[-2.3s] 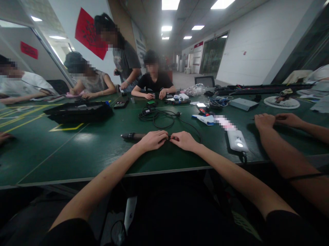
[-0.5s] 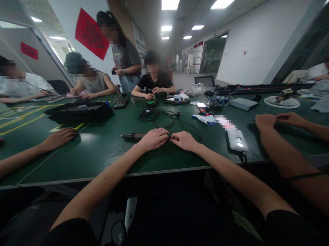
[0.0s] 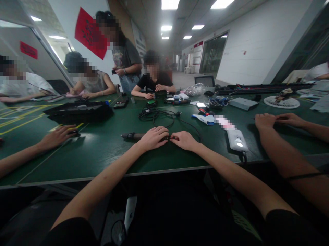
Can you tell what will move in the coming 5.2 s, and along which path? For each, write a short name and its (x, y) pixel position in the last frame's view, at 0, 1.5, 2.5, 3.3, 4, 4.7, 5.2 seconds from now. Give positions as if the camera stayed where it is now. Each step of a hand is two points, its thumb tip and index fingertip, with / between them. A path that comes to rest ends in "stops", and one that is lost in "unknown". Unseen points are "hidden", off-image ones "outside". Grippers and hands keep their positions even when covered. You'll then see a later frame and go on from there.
left hand: (167, 140)/(169, 137) (168, 139)/(168, 137) (168, 140)/(173, 134) (166, 140)/(173, 132) stops

